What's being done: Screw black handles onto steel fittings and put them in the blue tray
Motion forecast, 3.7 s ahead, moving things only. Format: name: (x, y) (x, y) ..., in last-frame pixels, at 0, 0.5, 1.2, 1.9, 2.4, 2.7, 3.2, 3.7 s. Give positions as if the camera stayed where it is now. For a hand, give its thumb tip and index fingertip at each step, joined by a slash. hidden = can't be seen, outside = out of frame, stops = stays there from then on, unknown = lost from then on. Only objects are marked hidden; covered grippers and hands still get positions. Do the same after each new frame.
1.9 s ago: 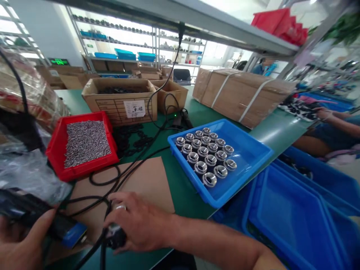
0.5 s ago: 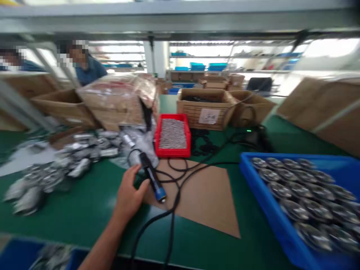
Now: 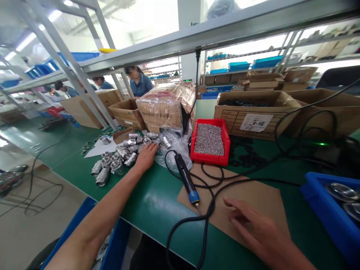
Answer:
steel fitting: (147, 143) (164, 151) (321, 219) (280, 219) (269, 211) (264, 206) (256, 200) (253, 195)
left hand: (151, 154)/(157, 146) (157, 153)/(156, 145) (248, 176)/(256, 171) (242, 162)/(237, 161) (247, 175)/(251, 171) (234, 196)/(243, 191) (229, 202)/(234, 201) (232, 211)/(238, 201)
right hand: (235, 222)/(225, 202) (233, 209)/(224, 193) (245, 217)/(241, 193) (251, 225)/(237, 201) unknown

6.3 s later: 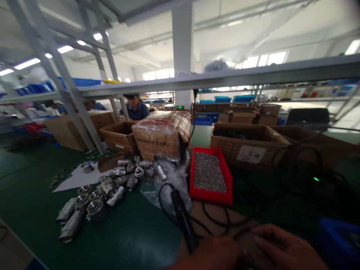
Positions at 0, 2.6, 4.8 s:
right hand: (255, 241)/(252, 238) (235, 210)/(232, 209) (204, 166)/(205, 171)

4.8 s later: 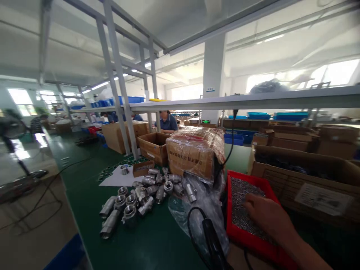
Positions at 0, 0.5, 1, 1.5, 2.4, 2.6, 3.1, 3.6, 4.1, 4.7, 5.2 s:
black and blue electric screwdriver: (217, 248) (217, 248) (217, 248) (217, 248) (217, 248) (217, 248) outside (240, 264) outside outside outside

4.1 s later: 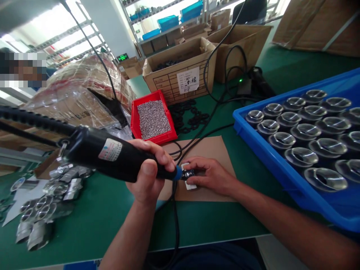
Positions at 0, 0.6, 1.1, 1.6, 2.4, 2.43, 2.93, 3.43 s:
black and blue electric screwdriver: (124, 159) (119, 169) (122, 158) (135, 154) (120, 159) (125, 157) (127, 159) (128, 171)
left hand: (151, 161)/(151, 149) (118, 200)/(169, 158) (75, 211)/(157, 149) (106, 191)/(169, 145) (89, 209)/(168, 150) (94, 206)/(170, 150) (104, 206)/(172, 151) (142, 209)/(180, 155)

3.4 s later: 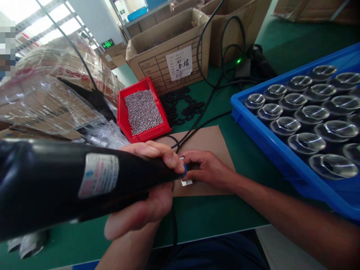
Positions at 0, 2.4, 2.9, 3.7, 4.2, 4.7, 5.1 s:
black and blue electric screwdriver: (96, 180) (140, 171) (135, 169) stops
steel fitting: (186, 173) hidden hidden hidden (346, 63) stops
steel fitting: hidden hidden hidden (110, 207) (194, 191) (194, 181) (192, 178)

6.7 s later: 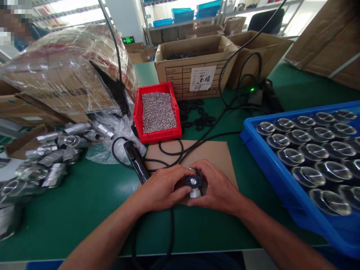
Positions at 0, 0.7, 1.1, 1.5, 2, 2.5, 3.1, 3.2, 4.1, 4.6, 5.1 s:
steel fitting: (195, 188) (195, 188) (193, 189) (189, 190) (187, 193) (190, 191) (191, 190) (191, 191) (190, 188) hidden hidden
left hand: (189, 189)/(196, 175) (191, 191)/(191, 177) (191, 190)/(190, 178) (189, 194)/(190, 179) (189, 196)/(189, 180) (188, 191)/(190, 180) (189, 191)/(189, 178) (189, 191)/(190, 178) (192, 198)/(192, 184) unknown
right hand: (189, 202)/(191, 170) (188, 202)/(190, 170) (189, 172)/(191, 152) (152, 122)/(155, 116) (149, 107)/(149, 109) (193, 161)/(191, 157) (194, 180)/(194, 182) (192, 180)/(194, 181) (146, 117)/(150, 114) (158, 114)/(161, 115) (149, 123)/(157, 124)

